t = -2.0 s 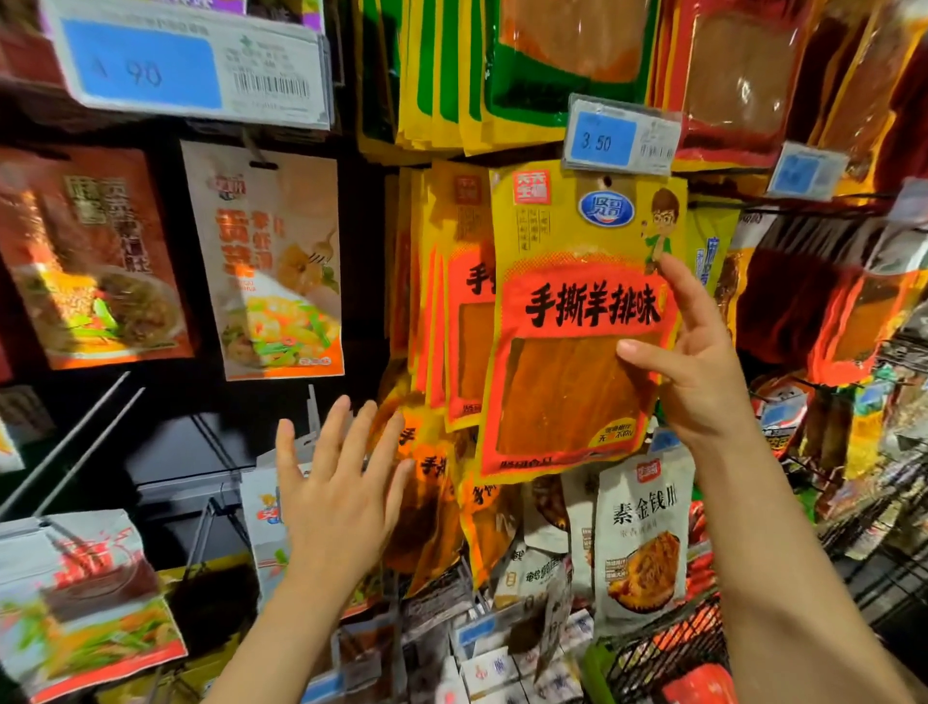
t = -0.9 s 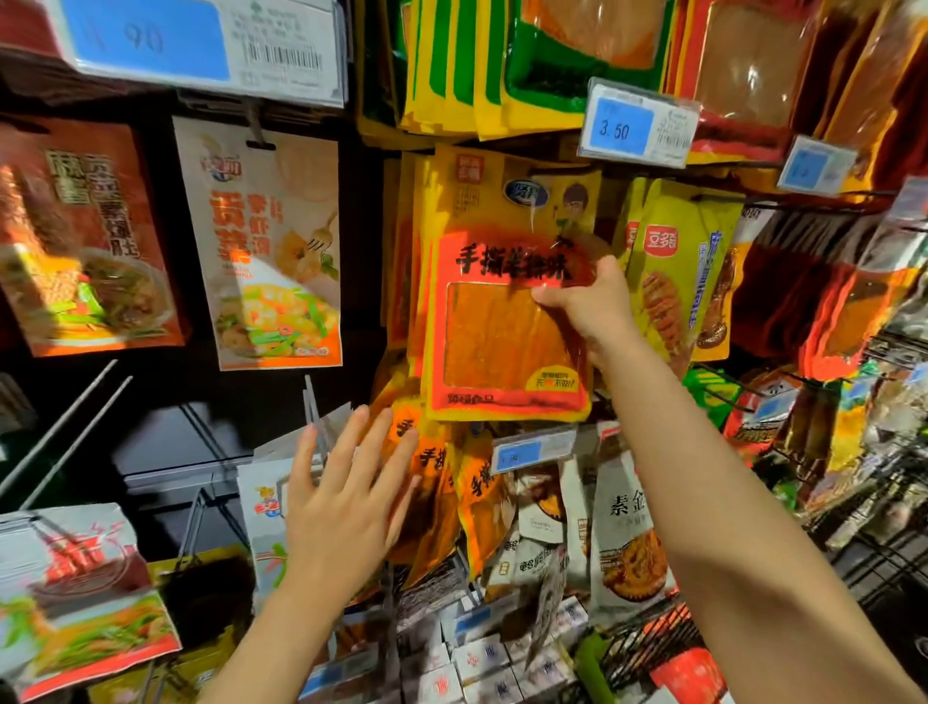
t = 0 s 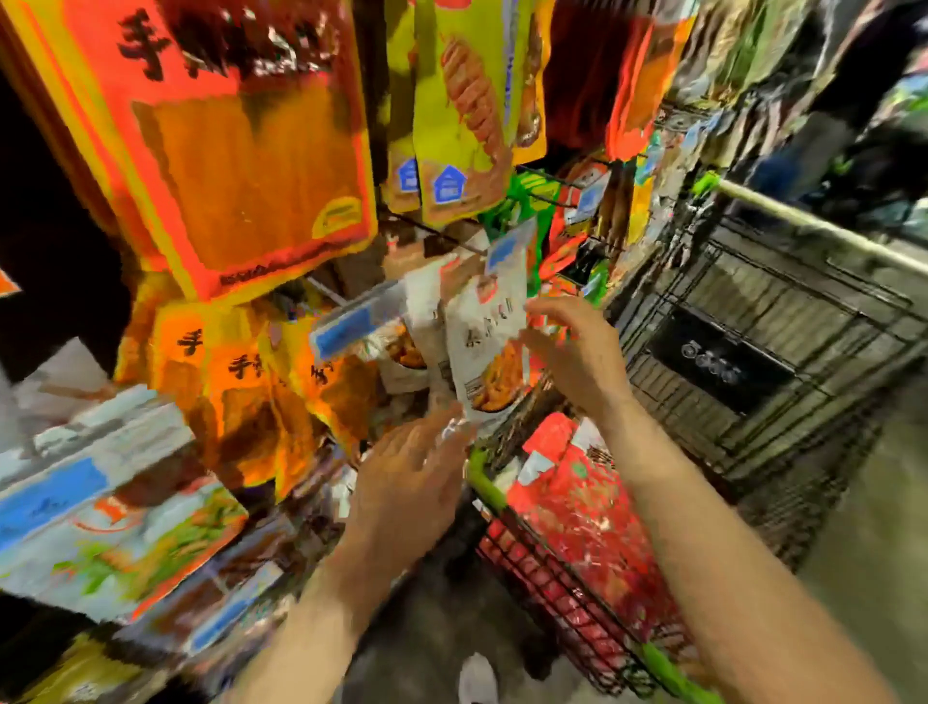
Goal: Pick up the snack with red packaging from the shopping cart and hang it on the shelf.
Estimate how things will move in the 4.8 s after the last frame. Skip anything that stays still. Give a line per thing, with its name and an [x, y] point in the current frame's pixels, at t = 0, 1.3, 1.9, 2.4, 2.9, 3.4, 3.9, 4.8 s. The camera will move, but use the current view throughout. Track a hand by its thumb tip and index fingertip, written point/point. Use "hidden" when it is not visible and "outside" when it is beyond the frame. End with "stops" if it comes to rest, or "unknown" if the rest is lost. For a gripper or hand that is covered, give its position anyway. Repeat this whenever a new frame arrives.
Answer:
red and white konjac snack packet: hidden [612, 494] [575, 499] [568, 500] [574, 512] [572, 505] [582, 507] [609, 462]
left hand: [456, 449]/[469, 420] [562, 494]/[535, 485] [576, 476]/[555, 448] [570, 492]/[543, 456] [572, 505]/[539, 485] [575, 495]/[544, 477] [571, 478]/[573, 457] [587, 449]/[584, 435]
right hand: [521, 335]/[521, 314] [567, 526]/[601, 507] [607, 517]/[630, 525] [591, 506]/[610, 509] [588, 524]/[605, 531] [605, 492]/[626, 491] [600, 504]/[626, 497] [622, 474]/[634, 474]

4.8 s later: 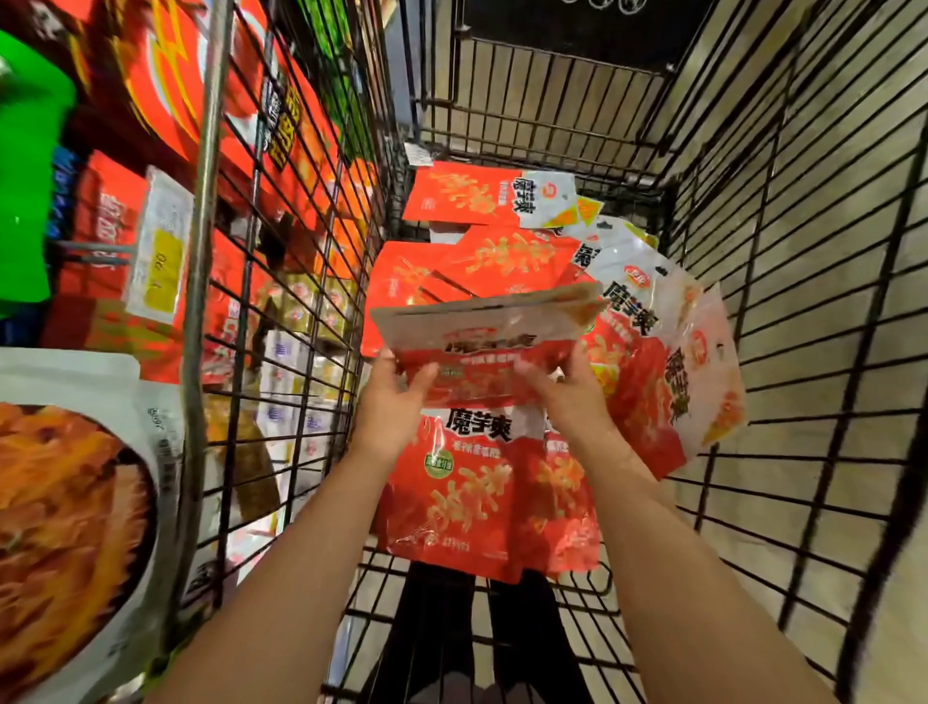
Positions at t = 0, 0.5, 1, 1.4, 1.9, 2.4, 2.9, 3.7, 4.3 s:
red and white konjac snack packet: [486, 356] [494, 464] [489, 445] [506, 439] [509, 400] hidden hidden hidden hidden
left hand: [441, 362]/[424, 335] [450, 458]/[428, 443] [448, 433]/[425, 409] [467, 440]/[426, 403] [466, 396]/[427, 354] outside unknown
right hand: [515, 366]/[535, 342] [527, 463]/[545, 464] [524, 453]/[545, 454] [542, 443]/[559, 448] [523, 394]/[584, 363] [598, 648]/[657, 487] unknown

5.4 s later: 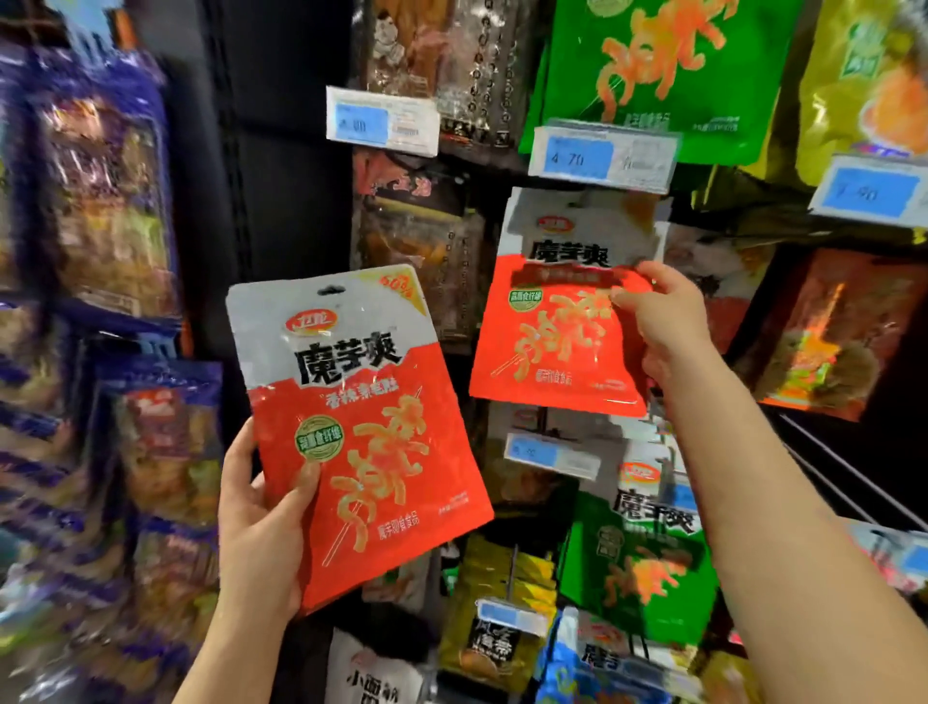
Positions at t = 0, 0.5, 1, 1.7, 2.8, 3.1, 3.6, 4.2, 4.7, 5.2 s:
red and white konjac snack packet: [568, 302] [525, 266] [525, 266] hidden hidden hidden hidden hidden hidden hidden
red and white konjac snack packet: [360, 428] [390, 425] [471, 405] [551, 334] [560, 308] [554, 298] [554, 280] [554, 280] hidden hidden
red and white konjac snack packet: hidden hidden hidden [403, 419] [351, 426] [317, 425] [436, 422] [508, 393] [570, 332] [571, 330]
left hand: [317, 457]/[282, 408] [344, 445]/[306, 397] [405, 435]/[394, 397] [356, 423]/[352, 395] [291, 440]/[279, 407] [257, 439]/[234, 409] [374, 426]/[359, 399] [333, 417]/[340, 388] [319, 412]/[329, 384] [323, 412]/[328, 386]
right hand: [601, 296]/[623, 265] [544, 325]/[571, 297] [513, 429]/[567, 361] [586, 366]/[641, 293] [583, 320]/[618, 280] [578, 330]/[605, 299] [458, 433]/[505, 367] [545, 403]/[601, 339] [619, 345]/[671, 277] [612, 331]/[654, 275]

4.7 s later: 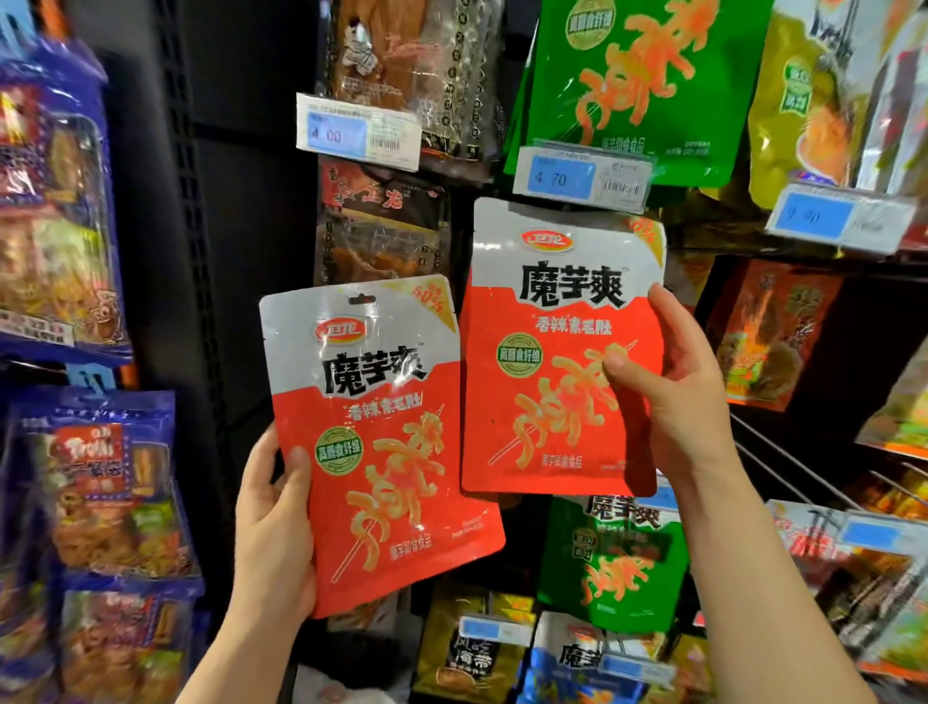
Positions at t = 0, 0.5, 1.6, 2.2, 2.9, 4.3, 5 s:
red and white konjac snack packet: [563, 348] [557, 344] [533, 308] [543, 258] hidden hidden hidden
red and white konjac snack packet: [384, 438] [384, 441] [374, 430] [556, 423] [544, 337] [668, 353] hidden
left hand: [299, 442]/[307, 411] [303, 442]/[307, 413] [293, 432]/[296, 403] [465, 430]/[466, 398] [396, 457]/[379, 411] [908, 654]/[882, 628] outside
right hand: [606, 358]/[648, 292] [593, 343]/[626, 288] [586, 327]/[592, 311] [579, 427]/[617, 342] [575, 343]/[609, 269] outside outside

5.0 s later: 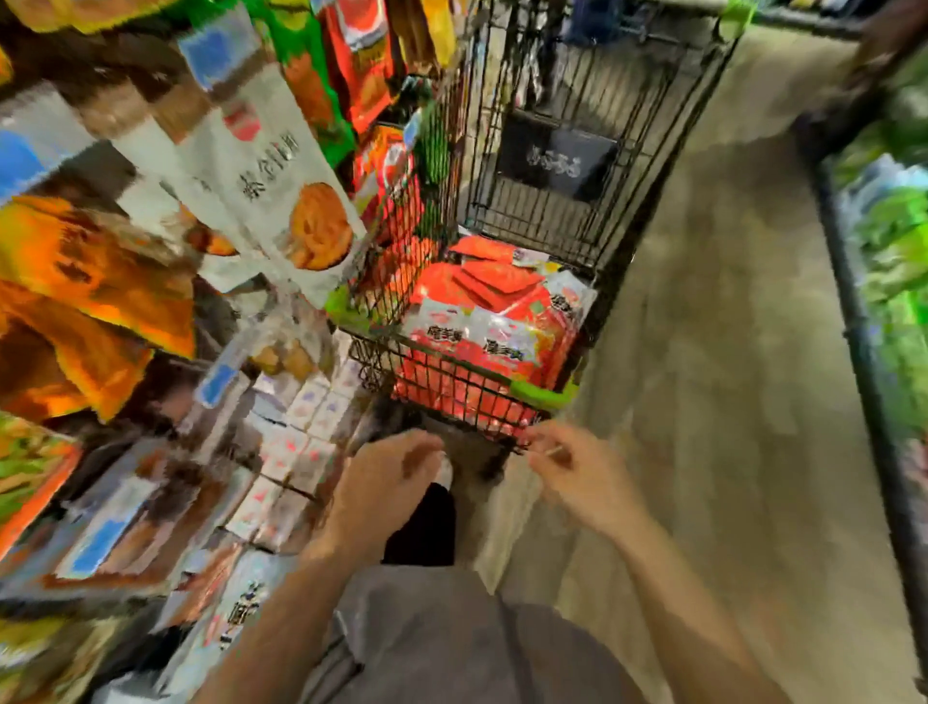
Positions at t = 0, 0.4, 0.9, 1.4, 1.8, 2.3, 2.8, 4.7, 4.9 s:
red and white konjac snack packet: hidden [566, 262] [560, 268] [525, 222] [489, 250] [507, 337] [500, 361] [456, 336] [459, 331]
red and white konjac snack packet: [558, 308] [558, 308] [558, 308] [558, 308] [558, 308] [558, 308] [558, 308] [552, 296] [554, 259]
left hand: [435, 460]/[440, 450] [456, 264]/[450, 265] [448, 299]/[455, 295] [479, 267]/[480, 254] [459, 280]/[461, 267] [445, 327]/[430, 310] [408, 319]/[409, 313] [424, 353]/[423, 343] [428, 344]/[427, 341]
right hand: [530, 462]/[521, 445] [508, 292]/[525, 286] [563, 282]/[578, 265] [537, 263]/[526, 259] [537, 239]/[527, 222] [501, 338]/[520, 342] [509, 373]/[542, 381] [554, 316]/[556, 307] [549, 279]/[547, 264]

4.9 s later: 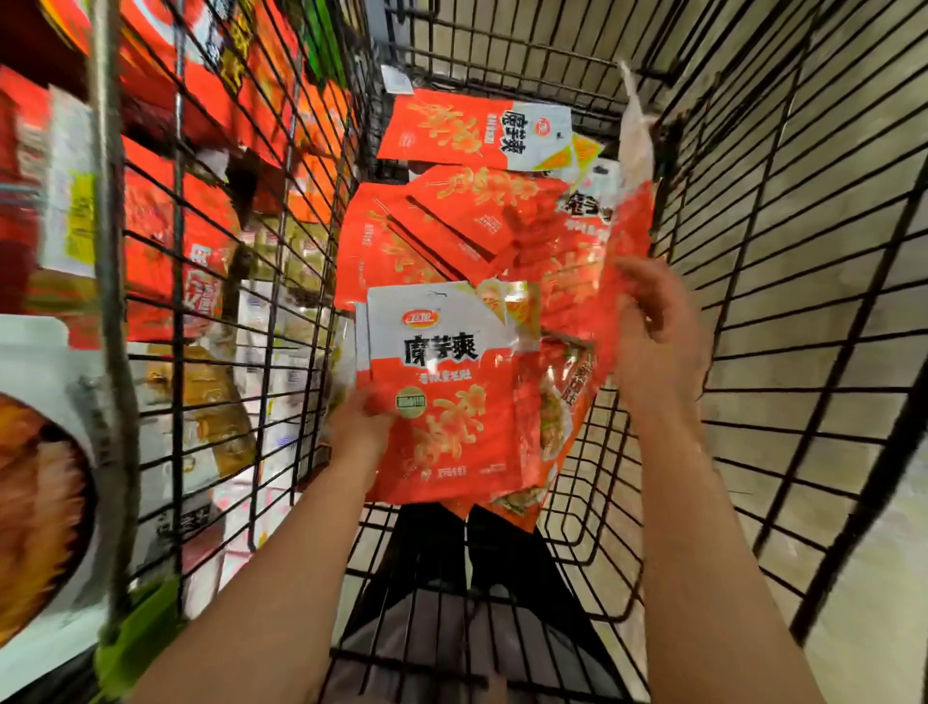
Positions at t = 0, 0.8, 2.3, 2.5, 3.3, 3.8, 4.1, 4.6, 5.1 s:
red and white konjac snack packet: [626, 225] [440, 386] [426, 381] [424, 394] [423, 455] [435, 462] hidden hidden hidden
narrow red and white konjac snack packet: [486, 203] [486, 203] [485, 201] [480, 205] [455, 334] [444, 323] [453, 362] [452, 368] [446, 381]
left hand: [391, 408]/[388, 392] [403, 395]/[380, 372] [381, 388]/[379, 385] [366, 397]/[362, 398] [381, 371]/[391, 380] [421, 371]/[406, 379] [414, 370]/[401, 384] [429, 392]/[398, 381] [442, 418]/[389, 370]
right hand: [625, 305]/[617, 262] [506, 409]/[487, 378] [463, 243]/[501, 198] [434, 272]/[496, 194] [484, 453]/[468, 427] [468, 347]/[505, 347] [471, 409]/[524, 375] [484, 383]/[520, 372] [456, 415]/[513, 384]

